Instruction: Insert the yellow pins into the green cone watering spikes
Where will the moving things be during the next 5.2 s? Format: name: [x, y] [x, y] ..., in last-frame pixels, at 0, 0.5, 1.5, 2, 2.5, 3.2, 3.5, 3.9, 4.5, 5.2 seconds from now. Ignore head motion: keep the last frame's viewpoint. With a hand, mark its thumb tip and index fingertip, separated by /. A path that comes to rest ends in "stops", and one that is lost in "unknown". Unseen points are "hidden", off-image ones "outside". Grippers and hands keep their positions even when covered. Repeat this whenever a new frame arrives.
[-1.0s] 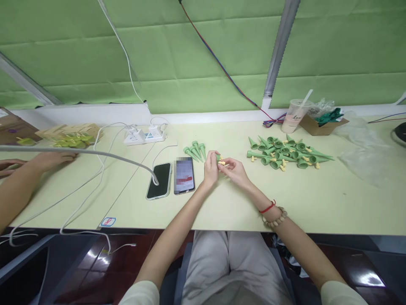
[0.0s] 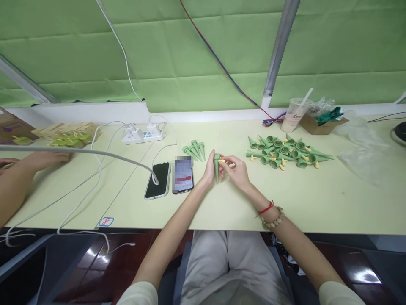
right hand: [221, 162]/[219, 161] [219, 164]/[219, 165] [219, 163]/[220, 173] [218, 162]/[220, 172] [219, 163]/[220, 173] [219, 159]/[221, 173] [218, 165]/[219, 168] stops

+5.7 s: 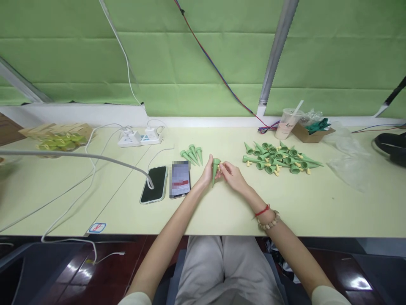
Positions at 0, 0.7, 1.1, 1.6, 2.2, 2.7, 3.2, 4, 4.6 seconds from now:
green cone watering spike: [215, 169] [237, 154] [248, 159] [247, 160] hidden hidden hidden hidden hidden
yellow pin: [220, 167] [239, 158] [250, 158] [248, 164] hidden hidden hidden hidden hidden
green cone watering spike: [200, 154] [200, 154] [200, 154] [202, 156] [211, 158] [205, 151] [201, 159] [216, 161] [215, 161]
yellow pin: hidden hidden hidden hidden hidden [214, 170] [218, 168] [229, 164] [233, 163]
left hand: [210, 151]/[221, 166] [214, 158]/[217, 155] [209, 164]/[209, 164] [203, 164]/[206, 166] [201, 166]/[205, 164] [209, 160]/[209, 159] [213, 161]/[205, 158] [227, 169]/[220, 165] [211, 154]/[217, 169]
right hand: [220, 165]/[220, 171] [236, 156]/[240, 155] [256, 159]/[249, 157] [256, 158]/[249, 155] [214, 180]/[212, 172] [213, 175]/[213, 176] [217, 168]/[219, 162] [228, 160]/[230, 161] [232, 157]/[235, 163]

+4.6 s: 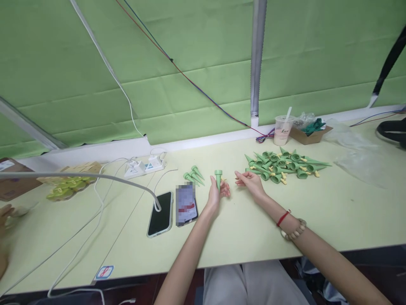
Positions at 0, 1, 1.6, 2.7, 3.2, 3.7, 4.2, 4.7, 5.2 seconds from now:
green cone watering spike: [218, 180] [223, 177] [226, 177] [224, 176] [225, 177] [228, 176] [229, 178] [226, 178] [225, 178]
left hand: [214, 173]/[223, 187] [235, 182]/[232, 176] [235, 184]/[233, 176] [227, 178]/[231, 180] [227, 178]/[227, 187] [228, 178]/[228, 187] [229, 181]/[229, 184] [229, 180]/[229, 185] [227, 178]/[228, 186]
right hand: [235, 172]/[240, 177] [235, 175]/[232, 172] [236, 176]/[233, 174] [231, 179]/[229, 181] [231, 181]/[232, 187] [230, 180]/[235, 189] [232, 175]/[237, 188] [233, 176]/[237, 190] [232, 184]/[234, 188]

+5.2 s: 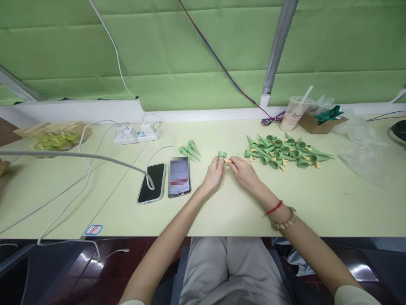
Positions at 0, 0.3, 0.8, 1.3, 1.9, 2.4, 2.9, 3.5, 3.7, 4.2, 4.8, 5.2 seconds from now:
green cone watering spike: [222, 157] [226, 158] [224, 158] [223, 157] [222, 155] [216, 170] [214, 170] [216, 169] [214, 164] [217, 166] [222, 169] [214, 170]
yellow pin: [228, 161] [232, 164] [229, 162] [230, 162] [227, 158] [223, 164] [218, 169] [220, 175] [218, 169] [220, 170] [222, 176] [219, 167]
right hand: [228, 163]/[230, 168] [230, 158]/[237, 170] [230, 156]/[233, 171] [228, 163]/[231, 170] [228, 158]/[228, 162] [225, 164]/[222, 166] [222, 170]/[215, 170] [219, 169]/[221, 180] [219, 166]/[219, 176] [221, 169]/[221, 179] [220, 175]/[224, 179] [221, 169]/[221, 177]

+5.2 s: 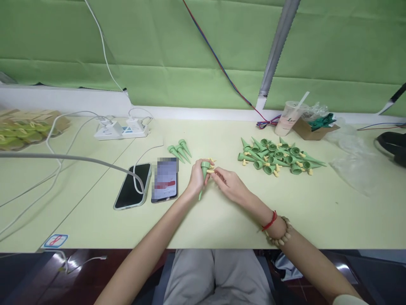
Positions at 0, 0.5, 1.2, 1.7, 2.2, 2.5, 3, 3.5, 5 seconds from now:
green cone watering spike: [204, 175] [208, 170] [189, 163] [195, 165] [194, 167] [193, 165] [195, 169] [195, 167] [201, 167]
yellow pin: [211, 171] [211, 173] [195, 166] [200, 170] [200, 171] [199, 169] [203, 167] [207, 165] [206, 171]
left hand: [205, 161]/[215, 166] [206, 165]/[212, 166] [179, 151]/[193, 157] [191, 158]/[199, 159] [193, 156]/[199, 161] [190, 154]/[197, 159] [190, 156]/[202, 161] [191, 155]/[199, 159] [200, 161]/[206, 167]
right hand: [212, 174]/[211, 183] [214, 170]/[213, 185] [218, 172]/[214, 165] [210, 171]/[204, 162] [204, 176]/[198, 179] [203, 176]/[200, 176] [216, 160]/[213, 159] [209, 167]/[212, 164] [206, 171]/[210, 173]

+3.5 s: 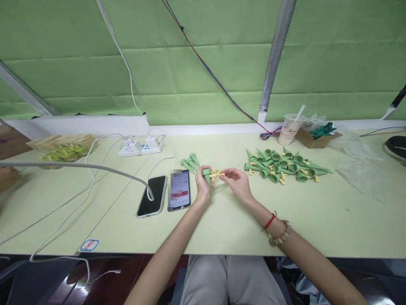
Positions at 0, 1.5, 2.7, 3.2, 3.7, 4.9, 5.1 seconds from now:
green cone watering spike: [207, 176] [212, 176] [212, 175] [215, 176] [217, 176] [218, 176] [212, 174]
yellow pin: [217, 175] [216, 180] [216, 178] [220, 181] [219, 182] [220, 182] [217, 179]
left hand: [202, 166]/[210, 169] [211, 171]/[216, 176] [209, 170]/[217, 175] unknown
right hand: [219, 176]/[221, 173] [217, 179]/[220, 181] [219, 177]/[220, 184] [221, 175]/[222, 190] [221, 175]/[223, 188] [220, 175]/[226, 188] [223, 171]/[222, 182]

